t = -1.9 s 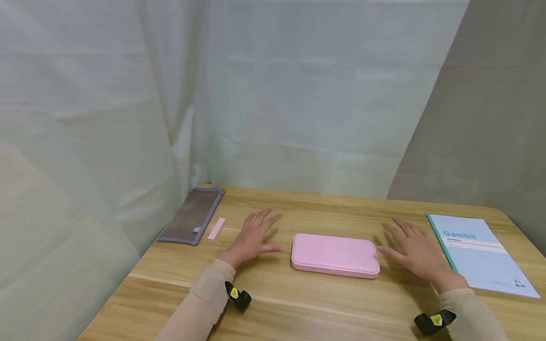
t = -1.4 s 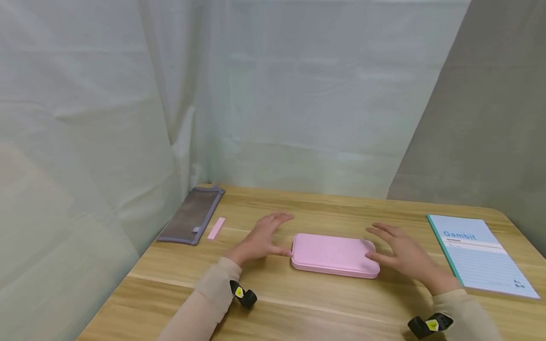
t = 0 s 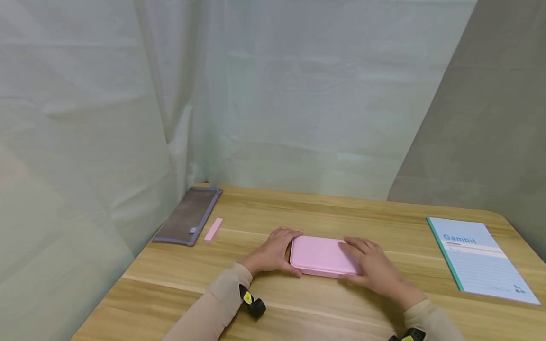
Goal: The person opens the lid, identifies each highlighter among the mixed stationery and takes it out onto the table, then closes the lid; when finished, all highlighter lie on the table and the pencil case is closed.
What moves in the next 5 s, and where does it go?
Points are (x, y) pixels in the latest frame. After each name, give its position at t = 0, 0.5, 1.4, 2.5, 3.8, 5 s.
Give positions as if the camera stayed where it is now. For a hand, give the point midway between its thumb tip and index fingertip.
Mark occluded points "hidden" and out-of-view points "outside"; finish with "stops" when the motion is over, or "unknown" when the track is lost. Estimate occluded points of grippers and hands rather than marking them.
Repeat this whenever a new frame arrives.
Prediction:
right hand: (331, 261) (331, 261) (330, 260) (331, 255) (333, 243) (343, 218)

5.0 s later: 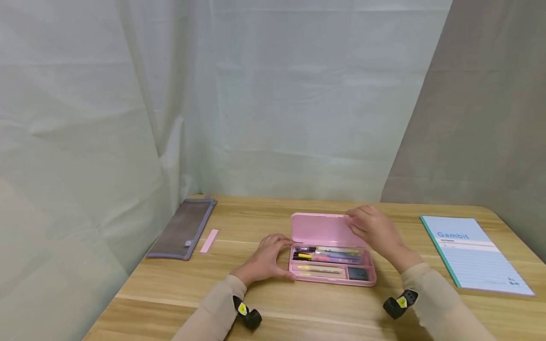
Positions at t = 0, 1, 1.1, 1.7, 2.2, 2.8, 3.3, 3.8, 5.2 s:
right hand: (338, 221) (335, 221) (334, 222) (330, 227) (329, 227) (334, 223) (344, 221) (350, 231) (351, 252)

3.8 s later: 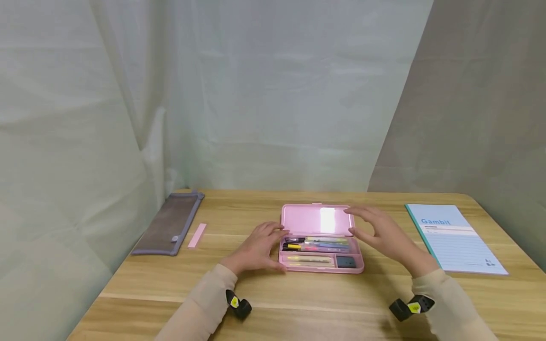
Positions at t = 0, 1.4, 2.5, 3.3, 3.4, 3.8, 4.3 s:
right hand: (339, 222) (340, 242) stops

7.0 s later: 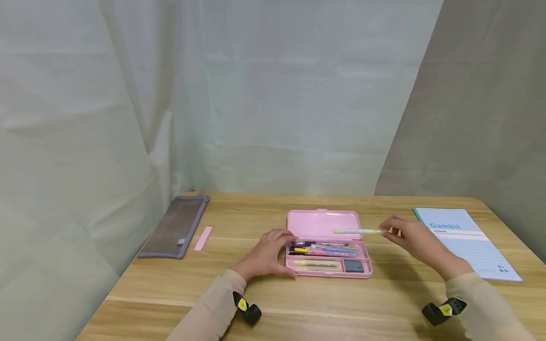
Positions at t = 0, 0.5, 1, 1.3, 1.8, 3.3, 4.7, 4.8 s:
pale yellow highlighter: (359, 231) (378, 236) (389, 242) (392, 247) stops
right hand: (373, 234) (393, 240) (403, 246) (405, 251) (404, 254) (387, 232) (318, 247) (316, 249)

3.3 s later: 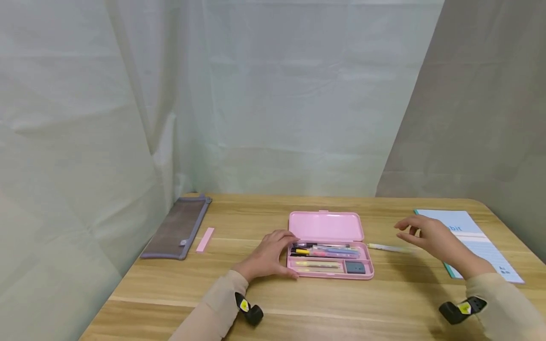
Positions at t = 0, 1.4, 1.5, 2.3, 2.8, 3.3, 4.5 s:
light blue highlighter: (337, 250) (337, 250) (337, 250) (322, 249) (323, 250) (325, 244) (361, 235)
right hand: (388, 233) (320, 248) (317, 250) (313, 253) (313, 253) (314, 248) (353, 240)

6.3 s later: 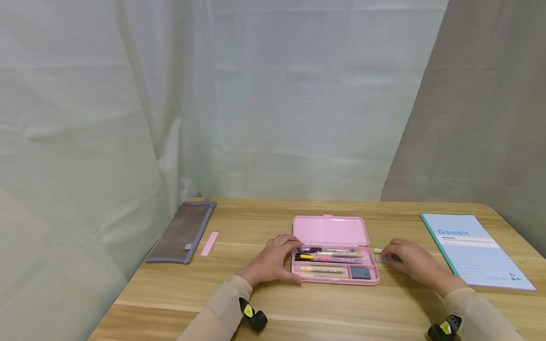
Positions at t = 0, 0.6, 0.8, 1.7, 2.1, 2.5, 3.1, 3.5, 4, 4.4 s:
light blue highlighter: (387, 260) (390, 259) (390, 259) (417, 261) (417, 261) (417, 261) (417, 261) (417, 261) (417, 261) hidden
pink highlighter: (337, 260) (337, 260) (337, 260) (337, 260) (337, 260) (337, 260) (338, 260) (339, 261) (342, 254) (353, 249)
right hand: (376, 262) (376, 261) (377, 260) (370, 250) (357, 256) (347, 262) (346, 264) (345, 263) (350, 257) (361, 252)

